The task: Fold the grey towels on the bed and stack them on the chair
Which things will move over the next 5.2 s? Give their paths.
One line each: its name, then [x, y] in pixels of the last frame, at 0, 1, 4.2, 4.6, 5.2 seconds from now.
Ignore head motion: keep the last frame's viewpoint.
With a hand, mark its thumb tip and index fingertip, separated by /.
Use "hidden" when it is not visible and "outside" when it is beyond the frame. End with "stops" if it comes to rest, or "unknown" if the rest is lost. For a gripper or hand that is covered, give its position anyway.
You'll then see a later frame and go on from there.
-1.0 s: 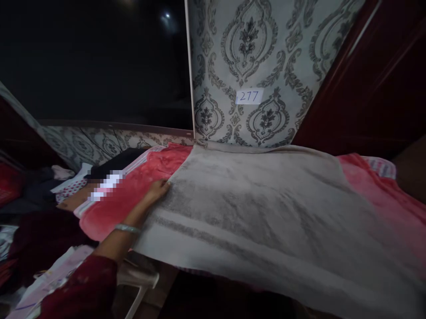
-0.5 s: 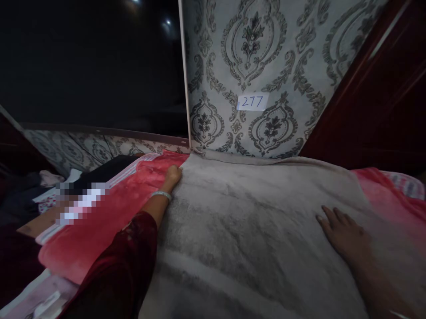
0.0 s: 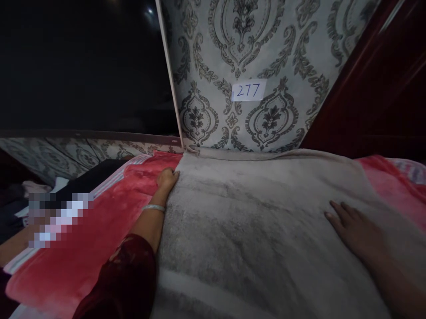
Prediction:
left hand: [178, 172]/[175, 173] [181, 162]/[178, 164] [221, 316]/[224, 270] [151, 259]/[152, 236] [225, 194]/[224, 181]
right hand: [330, 215]/[330, 204] [329, 212]/[331, 203] outside/[315, 277] outside [269, 207]/[264, 195]

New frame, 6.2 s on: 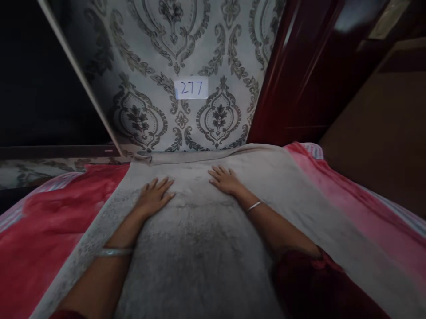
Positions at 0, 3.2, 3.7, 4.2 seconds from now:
grey towel: [203, 222] [241, 257] [240, 234] [233, 230]
left hand: [172, 193]/[172, 181] outside [121, 207]/[117, 210] [130, 197]/[120, 187]

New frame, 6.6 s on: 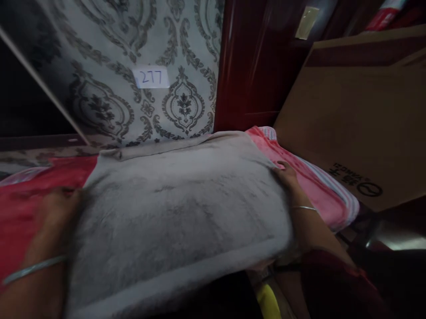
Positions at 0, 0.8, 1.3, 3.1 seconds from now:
grey towel: [183, 208] [206, 204] [194, 203] [180, 203]
left hand: [83, 188]/[78, 196] [90, 208]/[95, 201] [71, 202]/[71, 196] unknown
right hand: [272, 168]/[277, 163] [279, 173]/[278, 165] [282, 171]/[283, 168] [284, 168]/[282, 162]

